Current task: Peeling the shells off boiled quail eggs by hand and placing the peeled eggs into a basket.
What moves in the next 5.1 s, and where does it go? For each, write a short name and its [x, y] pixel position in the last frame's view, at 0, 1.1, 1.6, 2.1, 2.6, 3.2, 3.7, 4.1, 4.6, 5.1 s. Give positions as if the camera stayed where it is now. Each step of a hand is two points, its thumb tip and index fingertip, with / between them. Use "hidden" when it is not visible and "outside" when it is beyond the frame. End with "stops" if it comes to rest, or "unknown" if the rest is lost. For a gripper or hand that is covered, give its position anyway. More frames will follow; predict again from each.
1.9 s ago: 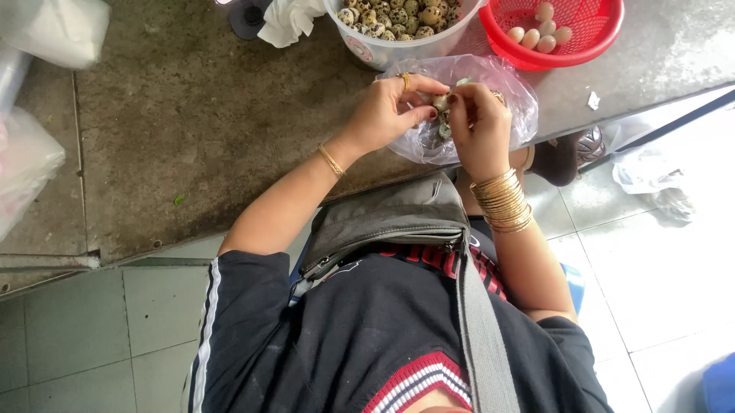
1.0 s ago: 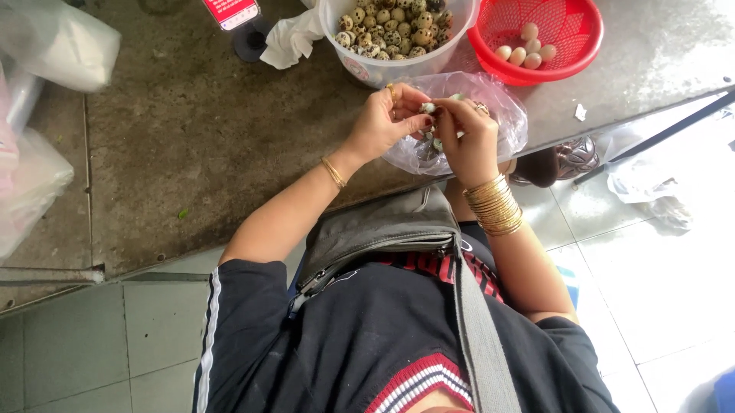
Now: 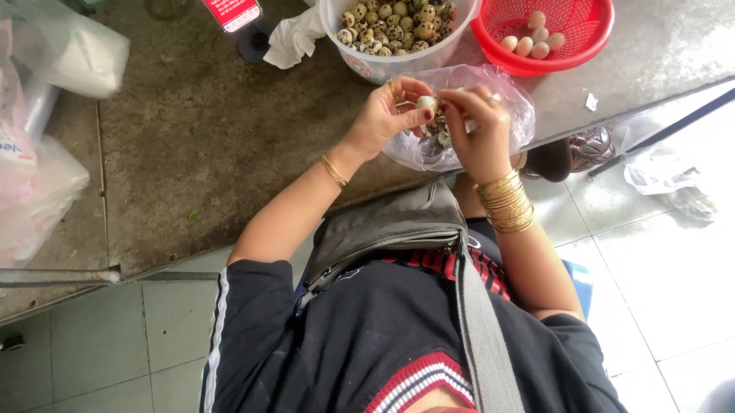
quail egg: [427, 104] [428, 107] [425, 99] [427, 104] [435, 86] [535, 23] stops
left hand: [433, 111]/[429, 89] [432, 119]/[439, 85] [426, 100]/[427, 88] [431, 102]/[430, 79] [439, 89]/[437, 64] [406, 8]/[403, 10] [366, 8]/[368, 13] outside [415, 112]/[427, 100] [429, 107]/[436, 88]
right hand: [445, 100]/[439, 93] [463, 90]/[457, 97] [433, 107]/[435, 99] [449, 101]/[441, 103] [465, 93]/[463, 99] [456, 105]/[471, 112] [468, 104]/[480, 110] [470, 104]/[479, 112] [429, 118]/[427, 102] [442, 105]/[440, 95]

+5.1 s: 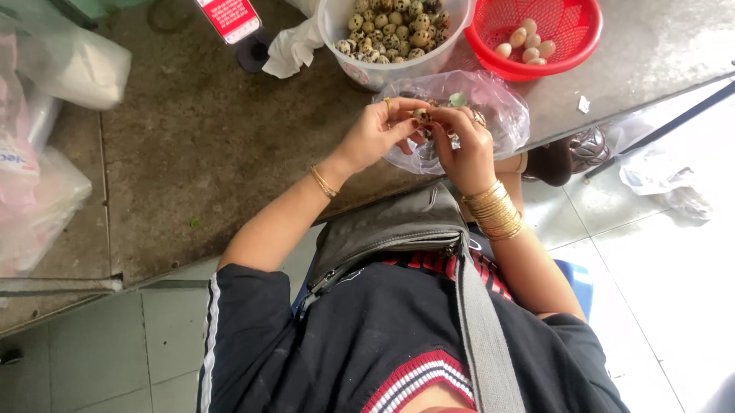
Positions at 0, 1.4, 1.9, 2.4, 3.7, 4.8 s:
quail egg: [421, 117] [416, 120] [408, 111] [404, 113] [409, 121] [409, 117]
left hand: [420, 122]/[427, 103] [426, 130]/[423, 105] [419, 123]/[412, 96] [415, 126]/[407, 104] stops
right hand: [432, 119]/[430, 110] [431, 115]/[422, 112] [433, 105]/[424, 97] [417, 112]/[416, 110] [426, 111]/[421, 109] [424, 111]/[414, 107]

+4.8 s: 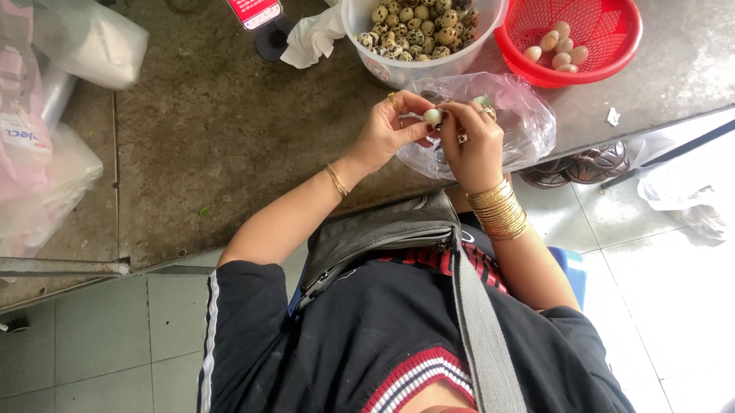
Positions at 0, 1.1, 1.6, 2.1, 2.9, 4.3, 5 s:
left hand: [434, 125]/[433, 105] [428, 122]/[429, 99] [433, 127]/[432, 94] [427, 110]/[430, 99] stops

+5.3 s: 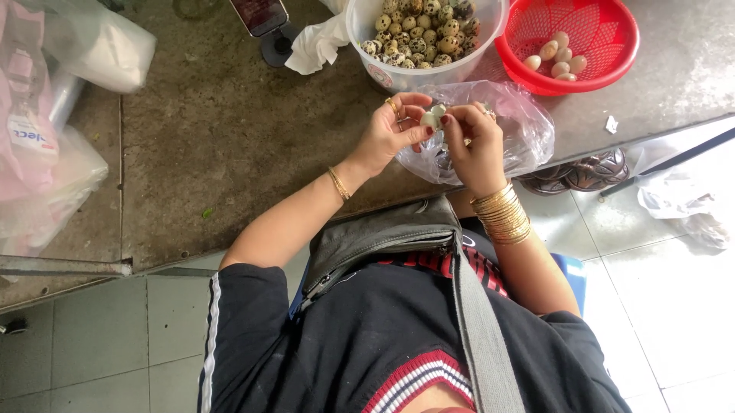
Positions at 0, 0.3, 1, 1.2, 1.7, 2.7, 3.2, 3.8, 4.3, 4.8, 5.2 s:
quail egg: [431, 120] [432, 119] [464, 99] [536, 53] hidden hidden hidden hidden hidden hidden hidden
quail egg: hidden hidden hidden hidden hidden hidden hidden hidden [425, 113] [419, 130] [419, 124]
clear plastic bag of eggshells: [474, 132] [474, 132] [468, 133] [469, 136] [452, 134] [426, 131] stops
left hand: [433, 129]/[429, 100] [431, 126]/[427, 94] [465, 108]/[467, 80] [540, 54]/[553, 29] [400, 132]/[389, 111] [390, 18]/[389, 21] [410, 4]/[413, 8] [322, 92]/[319, 106] [418, 112]/[421, 104] [427, 144]/[424, 121] [422, 135]/[420, 112]
right hand: [448, 115]/[445, 119] [452, 113]/[448, 118] [510, 107]/[506, 102] [538, 119]/[544, 109] [520, 119]/[518, 115] [514, 107]/[501, 103] [531, 104]/[514, 111] [528, 104]/[511, 114] [441, 119]/[439, 111] [435, 121]/[429, 120] [430, 122]/[426, 115]

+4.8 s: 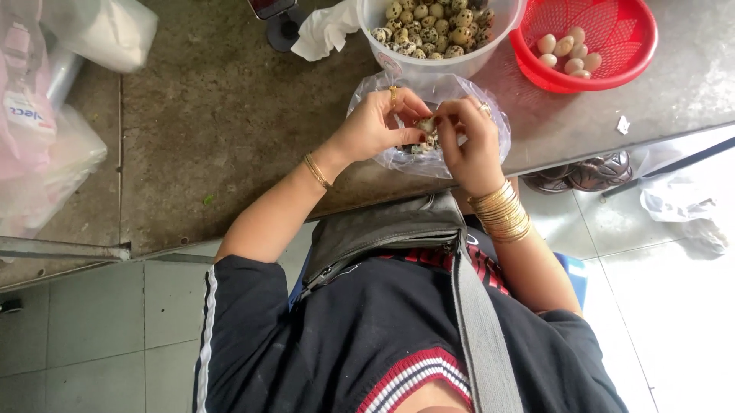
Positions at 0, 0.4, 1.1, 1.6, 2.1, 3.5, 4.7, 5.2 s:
quail egg: [426, 124] [427, 117] [420, 112] [423, 116] [427, 106] [415, 107] hidden hidden
red plastic basket: [583, 39] [583, 39] [583, 39] [583, 39] [583, 39] [583, 39] [581, 70] [576, 58]
left hand: [434, 138]/[432, 114] [429, 129]/[429, 105] [429, 127]/[419, 107] [432, 128]/[420, 111] [432, 120]/[430, 92] [414, 102]/[415, 89] [468, 22]/[477, 9] [437, 52]/[437, 45]
right hand: [443, 115]/[437, 113] [438, 116]/[434, 108] [436, 116]/[431, 107] [444, 115]/[440, 114] [450, 109]/[440, 103] [456, 113]/[451, 109] [542, 109]/[553, 111] [527, 91]/[535, 85]

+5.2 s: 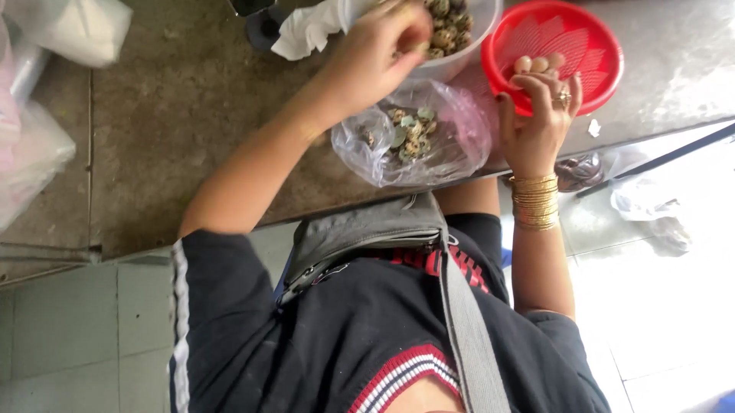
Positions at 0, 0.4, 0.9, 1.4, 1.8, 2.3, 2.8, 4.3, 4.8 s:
quail egg: hidden [401, 115] [393, 128] [400, 125] [400, 126] [400, 120] [399, 120] [399, 123] [393, 116]
left hand: [419, 50]/[420, 42] [395, 122]/[399, 110] [403, 140]/[402, 114] [403, 137]/[402, 113] [401, 135]/[400, 111] [401, 131]/[398, 110] [402, 130]/[399, 112] [402, 135]/[401, 85] [401, 129]/[397, 92]
right hand: [507, 90]/[514, 84] [421, 116]/[417, 108] [407, 126]/[403, 125] [425, 114]/[428, 118] [407, 122]/[401, 117] [418, 113]/[414, 115] [417, 113]/[408, 109] [432, 105]/[430, 106] [408, 116]/[400, 110]

